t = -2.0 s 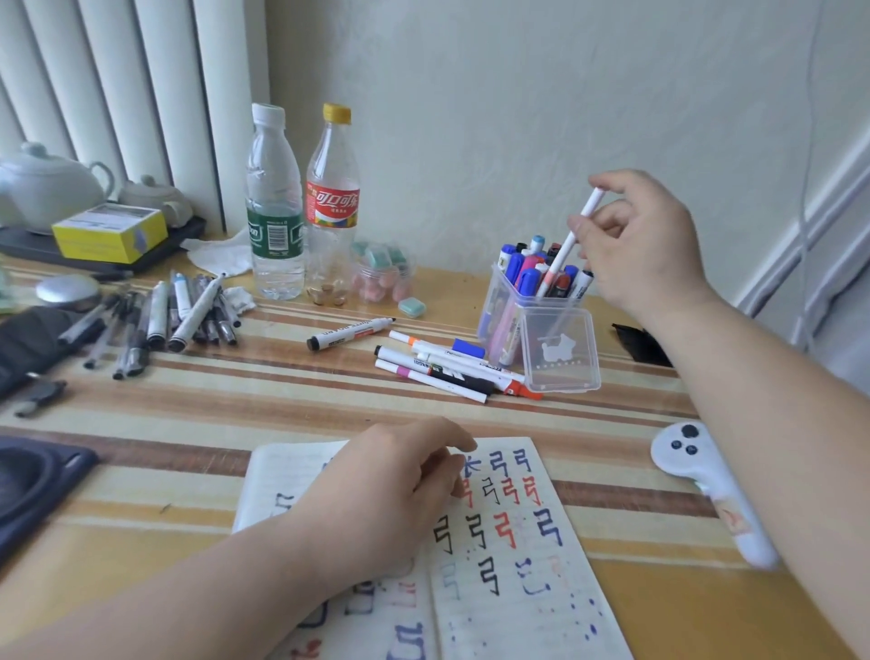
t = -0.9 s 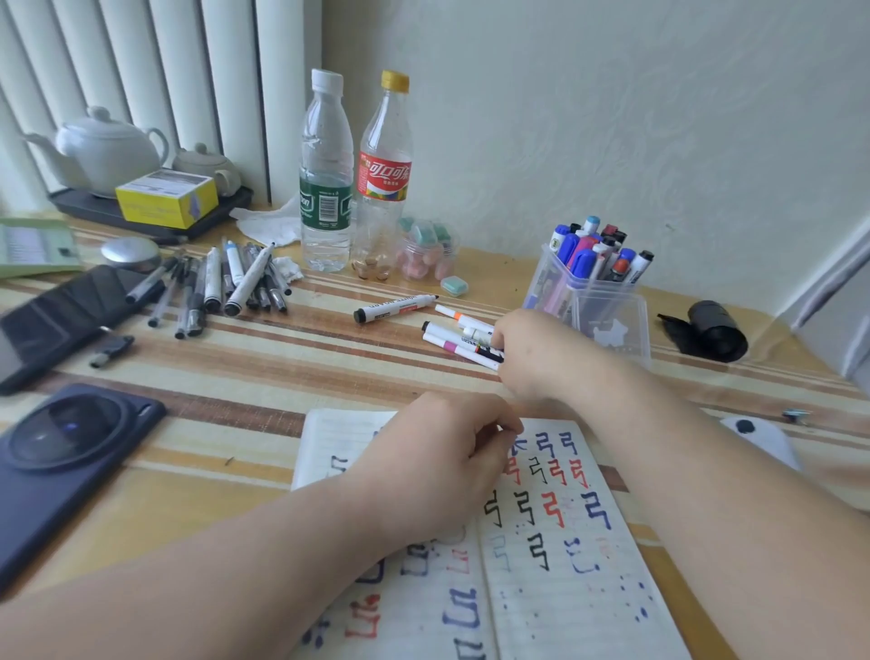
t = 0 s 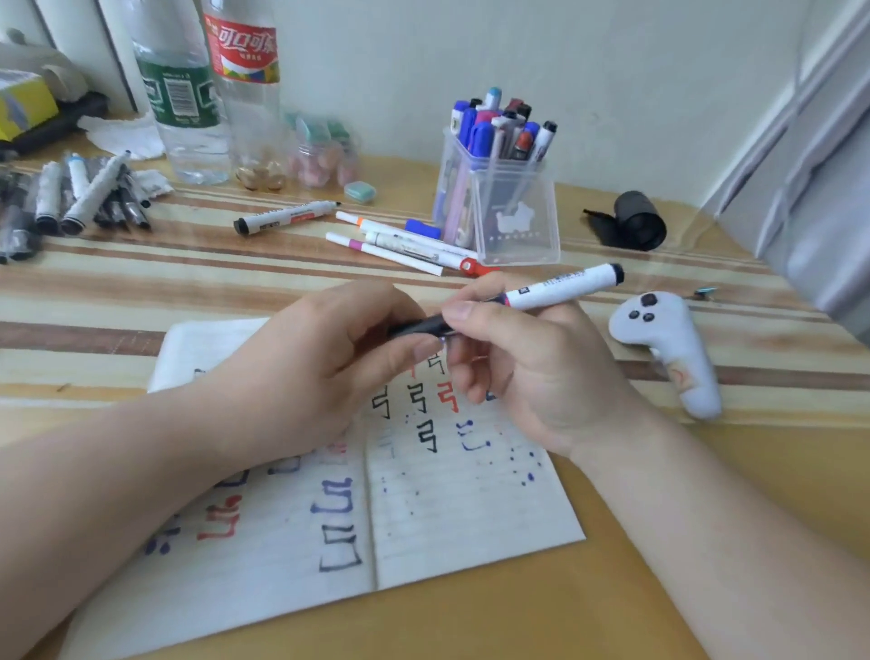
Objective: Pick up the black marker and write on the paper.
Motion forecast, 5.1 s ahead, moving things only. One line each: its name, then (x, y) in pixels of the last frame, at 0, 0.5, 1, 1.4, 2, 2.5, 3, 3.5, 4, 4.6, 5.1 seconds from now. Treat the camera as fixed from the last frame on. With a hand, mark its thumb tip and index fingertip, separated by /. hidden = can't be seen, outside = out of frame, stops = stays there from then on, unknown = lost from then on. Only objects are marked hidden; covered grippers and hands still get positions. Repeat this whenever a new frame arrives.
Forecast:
black and white whiteboard marker: (510, 299) (693, 226) (561, 338) (474, 374) (476, 384) (481, 380) (476, 383) (480, 393) (481, 394) (532, 323) (548, 311)
black marker cap: (416, 329) hidden hidden hidden hidden hidden hidden hidden hidden (404, 349) (407, 352)
left hand: (432, 337)/(416, 337) (390, 296)/(367, 350) (407, 309)/(396, 366) (402, 310)/(377, 367) (405, 320)/(382, 369) (404, 321)/(378, 370) (406, 321)/(381, 371) (407, 324)/(383, 375) (408, 326)/(383, 373) (428, 361)/(420, 351) (432, 370)/(435, 338)
right hand: (447, 311)/(445, 318) (649, 196)/(670, 220) (464, 403)/(458, 384) (401, 430)/(414, 429) (396, 440)/(413, 434) (409, 444)/(417, 431) (407, 450)/(415, 431) (389, 457)/(403, 468) (392, 461)/(416, 483) (453, 371)/(460, 363) (474, 339)/(473, 349)

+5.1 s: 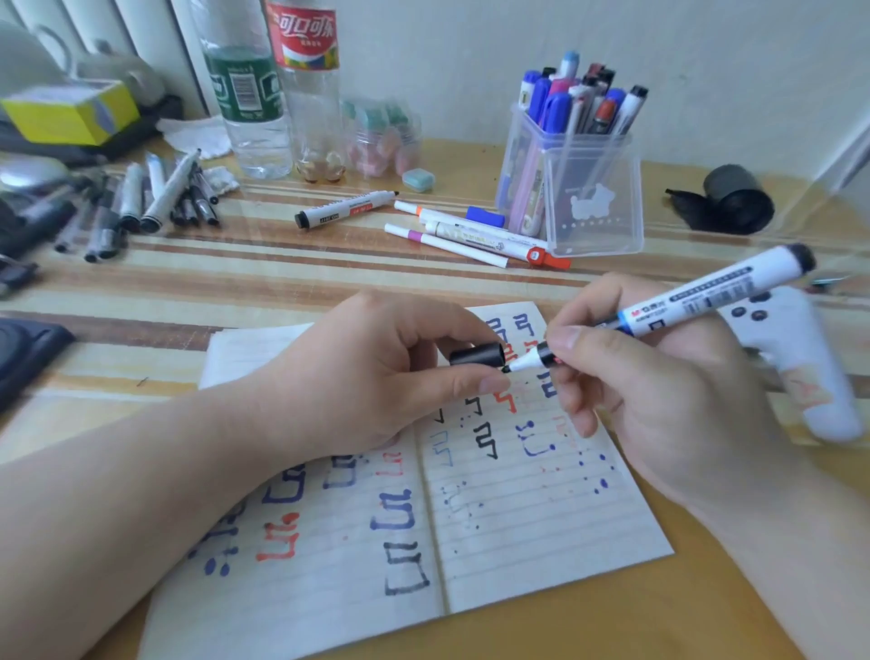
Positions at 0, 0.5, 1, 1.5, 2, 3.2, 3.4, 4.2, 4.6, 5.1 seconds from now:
black and white whiteboard marker: (655, 313) (628, 325) (620, 313) (610, 254) (702, 82) (587, 97) (612, 92) (593, 116) (580, 98) (575, 109)
black marker cap: (476, 355) (482, 347) (475, 344) (558, 340) outside (603, 35) (649, 27) (627, 55) (605, 27) (595, 41)
left hand: (505, 377)/(508, 340) (498, 360)/(503, 349) (506, 341)/(511, 351) (426, 231)/(437, 277) (430, 238)/(419, 300) (445, 275)/(448, 299) (446, 283)/(444, 304) (448, 293)/(435, 324) stops
right hand: (556, 343)/(553, 355) (531, 335)/(534, 341) (512, 327)/(522, 334) (569, 270)/(553, 297) outside (586, 38)/(591, 47) (618, 26)/(625, 49) (593, 49)/(633, 86) (590, 15)/(617, 52) (575, 28)/(608, 60)

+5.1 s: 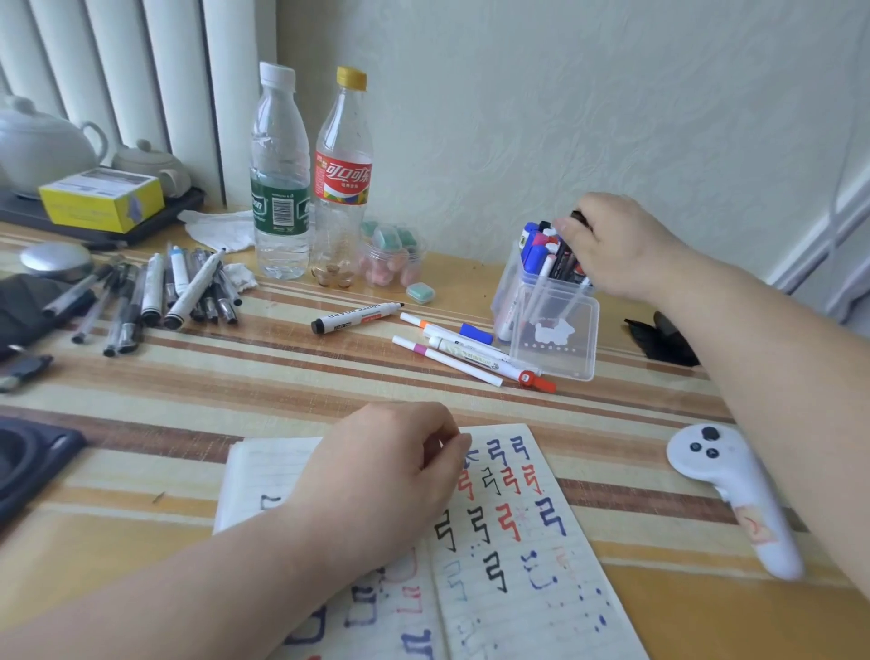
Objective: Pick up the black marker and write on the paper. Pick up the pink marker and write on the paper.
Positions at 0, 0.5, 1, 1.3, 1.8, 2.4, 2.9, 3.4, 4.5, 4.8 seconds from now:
slim white marker with magenta band: (447, 361) (447, 361) (447, 361) (443, 352) (448, 392) (475, 408) (542, 424) (673, 439) (587, 532) (582, 543)
white marker cap: (404, 342) (404, 342) (404, 342) (405, 336) (405, 383) hidden hidden hidden hidden hidden
left hand: (466, 430)/(449, 454) (466, 431)/(450, 456) (457, 428)/(456, 443) (449, 430)/(459, 438) (445, 424)/(458, 419) (442, 417)/(449, 400) (508, 441)/(484, 443) (513, 447)/(468, 496) (508, 461)/(493, 524) (504, 466)/(494, 509)
right hand: (564, 211)/(589, 238) (571, 205)/(593, 242) (467, 370)/(466, 374) (465, 357)/(456, 347) (459, 403)/(474, 401) (497, 420)/(499, 419) (583, 403)/(574, 412) (662, 391)/(634, 440) (519, 587)/(533, 593) (518, 592)/(529, 597)

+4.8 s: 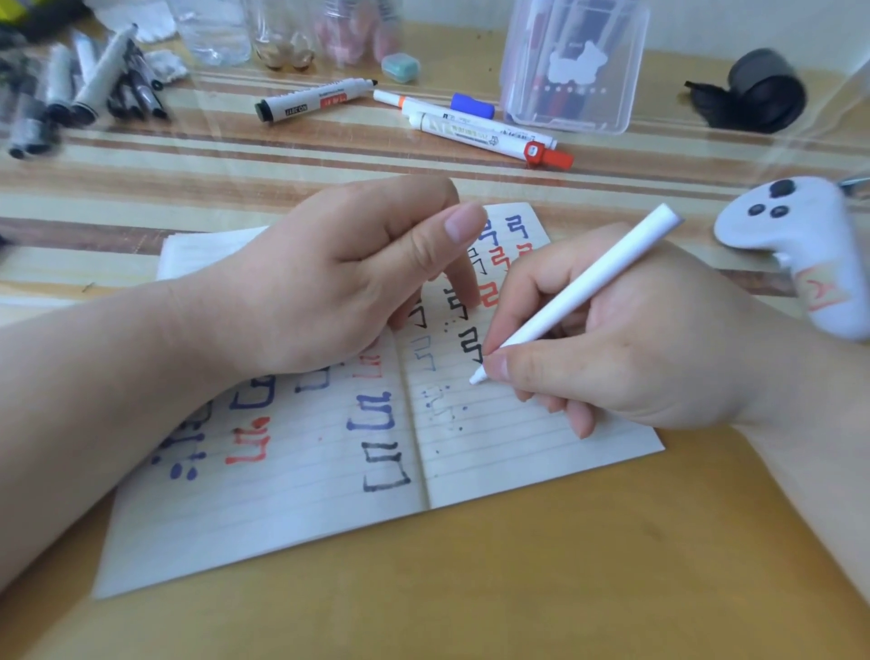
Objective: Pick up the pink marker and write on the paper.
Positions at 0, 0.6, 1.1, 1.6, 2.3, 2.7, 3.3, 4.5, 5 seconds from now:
slim white marker with magenta band: (574, 295) (575, 297) (580, 295) (581, 302) (568, 303) (600, 249) (654, 191) (587, 172) (538, 195)
white marker cap: hidden hidden hidden hidden hidden hidden (455, 240) (464, 211) outside
left hand: (470, 207)/(459, 264) (467, 210)/(445, 276) (472, 209)/(462, 280) (472, 212)/(459, 282) (488, 231)/(431, 292) (502, 256)/(419, 321) (494, 272)/(486, 250) (503, 219)/(466, 263) (425, 110)/(421, 187)
right hand: (492, 355)/(503, 357) (487, 363)/(501, 366) (487, 366)/(507, 364) (497, 374)/(482, 375) (477, 380)/(499, 376) (521, 273)/(530, 315) (580, 235)/(566, 225) (498, 221)/(502, 213) (532, 208)/(530, 214)

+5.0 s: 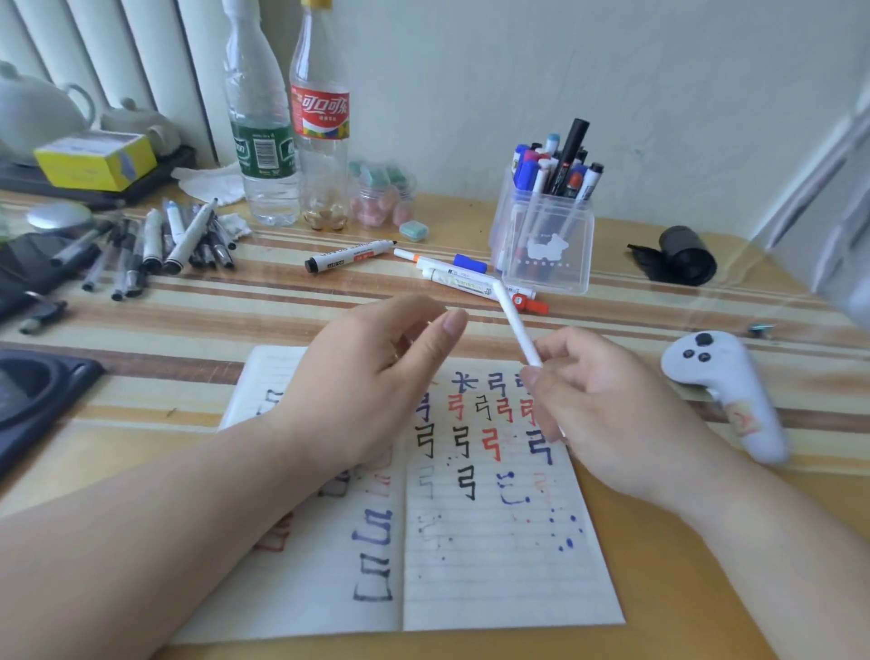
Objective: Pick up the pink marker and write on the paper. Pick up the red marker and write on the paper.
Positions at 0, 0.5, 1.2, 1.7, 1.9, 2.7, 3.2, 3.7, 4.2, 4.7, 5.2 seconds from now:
slim white marker with magenta band: (529, 354) (601, 156) (575, 91) (546, 181) (538, 189) stops
white marker cap: (572, 257) (673, 130) (609, 2) hidden hidden hidden hidden hidden hidden hidden hidden
red and white retractable marker: (485, 290) (485, 290) (485, 290) (485, 290) (485, 290) (454, 296) (527, 331) (518, 399) (567, 312) (634, 338) (589, 377)
left hand: (455, 306)/(445, 344) (460, 348)/(459, 330) (451, 338)/(454, 321) (451, 338)/(454, 322) (453, 339)/(456, 324) (448, 340)/(451, 327) (437, 337)/(440, 290) (450, 358)/(464, 284) (511, 389)/(495, 362) (445, 362)/(426, 341) (438, 350)/(391, 343)
right hand: (524, 359)/(523, 363) (645, 135)/(623, 150) (598, 15)/outside (568, 126)/(559, 148) (555, 140)/(558, 129) (472, 290)/(467, 294) (505, 282)/(501, 299) (489, 356)/(457, 343) (566, 313)/(528, 333) (742, 212)/(662, 315) (635, 267)/(626, 334)

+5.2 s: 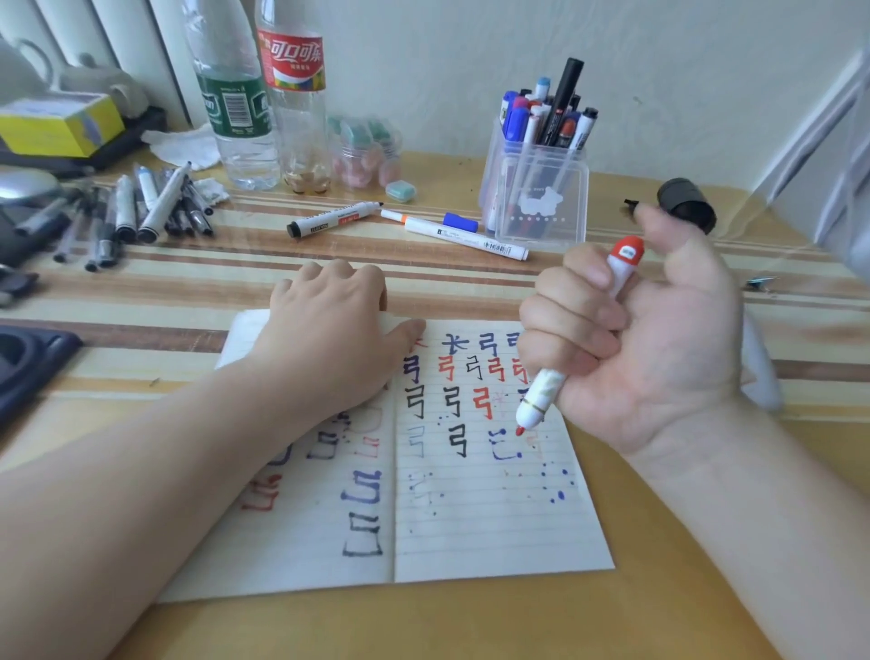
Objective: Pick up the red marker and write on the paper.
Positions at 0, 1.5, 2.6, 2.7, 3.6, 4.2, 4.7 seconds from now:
red and white retractable marker: (580, 333) (510, 367) (510, 378) (510, 379) (511, 387) (509, 393) (514, 393)
left hand: (426, 312)/(378, 306) (445, 340)/(442, 333) stops
right hand: (627, 211)/(616, 284) (453, 414)/(461, 413) unknown

